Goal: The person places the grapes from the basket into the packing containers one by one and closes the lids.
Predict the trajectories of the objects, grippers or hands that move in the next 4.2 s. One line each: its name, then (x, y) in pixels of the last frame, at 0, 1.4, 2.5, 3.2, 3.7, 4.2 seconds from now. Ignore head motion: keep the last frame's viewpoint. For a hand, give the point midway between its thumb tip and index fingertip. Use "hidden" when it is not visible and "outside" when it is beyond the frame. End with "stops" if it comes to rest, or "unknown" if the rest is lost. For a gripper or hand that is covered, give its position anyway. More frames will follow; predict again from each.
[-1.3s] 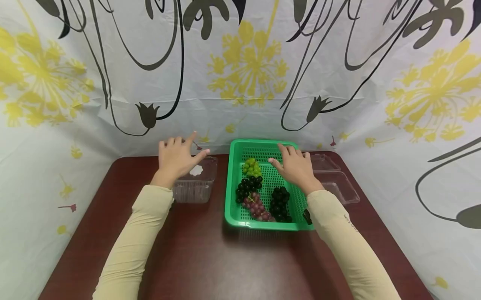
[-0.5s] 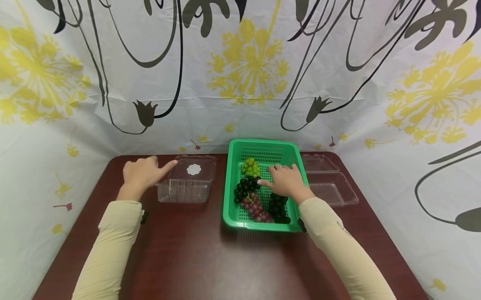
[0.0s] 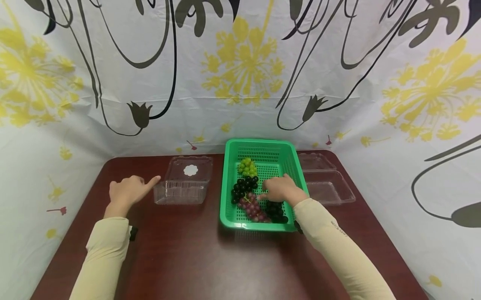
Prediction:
red grape bunch: (253, 208) (253, 212) (252, 211) (259, 208) (260, 194) (252, 180)
left hand: (156, 181) (160, 204) (164, 207) stops
right hand: (264, 196) (257, 207) (255, 209) (261, 198) (265, 187) (263, 176)

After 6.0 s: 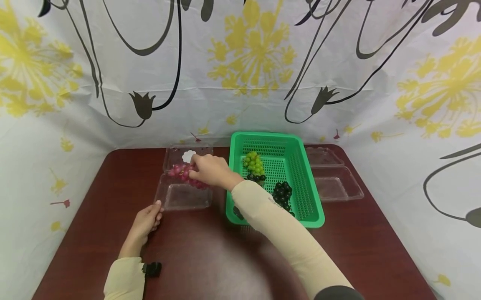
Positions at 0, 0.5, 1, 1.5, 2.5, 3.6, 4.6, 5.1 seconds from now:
red grape bunch: (187, 175) (183, 187) (177, 197) (179, 204) (180, 205) (188, 206) stops
clear clamshell container with sticker: (186, 178) (186, 178) (189, 179) (196, 182) stops
right hand: (196, 170) (190, 183) (188, 195) (189, 201) (189, 200) (257, 177) (253, 179) (256, 183)

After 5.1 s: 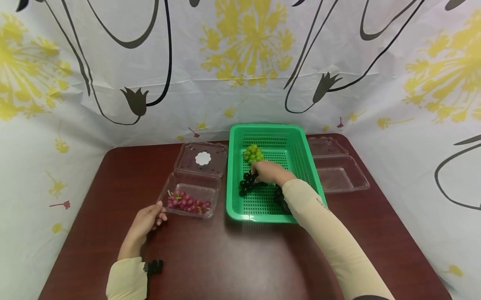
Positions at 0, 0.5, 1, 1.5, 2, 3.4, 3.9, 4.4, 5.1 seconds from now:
black grape bunch: (250, 182) (253, 179) (250, 167) (238, 153) (208, 152) (184, 186) stops
right hand: (256, 178) (258, 171) (259, 158) (251, 141) (223, 140) (196, 176) (195, 179) (196, 190) (198, 194)

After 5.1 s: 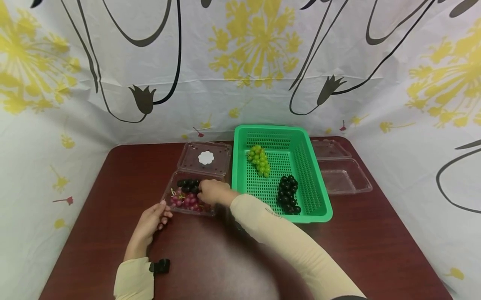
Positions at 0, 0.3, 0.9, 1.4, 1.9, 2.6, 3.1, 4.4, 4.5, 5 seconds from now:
left hand: (171, 205) (171, 206) (171, 206) (172, 206) (168, 205) (162, 200) (168, 182) (181, 172) (181, 172) (177, 170)
right hand: (203, 192) (204, 192) (204, 193) (206, 194) (206, 190) (218, 179) (221, 178) (221, 181) (221, 180) (220, 176)

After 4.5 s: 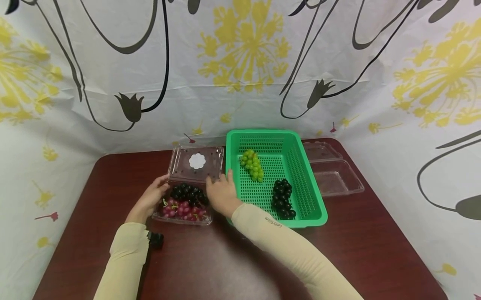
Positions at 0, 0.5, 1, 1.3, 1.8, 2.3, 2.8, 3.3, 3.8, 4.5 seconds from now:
clear clamshell container with sticker: (189, 186) (185, 187) (183, 188) (182, 190) (182, 194) (182, 195) (182, 199) stops
left hand: (172, 180) (168, 178) (161, 178) (155, 176) (149, 179) (149, 185) (149, 199) (153, 212) (158, 218) (159, 224)
right hand: (215, 186) (213, 183) (214, 185) (213, 185) (214, 183) (217, 181) (214, 188) (215, 195) (215, 204) (213, 214)

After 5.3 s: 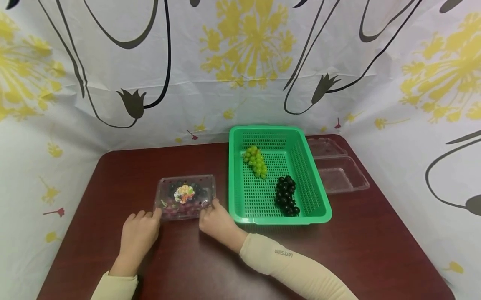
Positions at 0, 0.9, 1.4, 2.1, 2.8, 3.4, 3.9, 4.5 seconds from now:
left hand: (158, 216) (162, 221) (169, 219) (192, 212) (212, 210) (229, 210) (238, 216) (236, 216)
right hand: (213, 213) (217, 215) (220, 216) (236, 190) (275, 185) (284, 190) (287, 192) (283, 192)

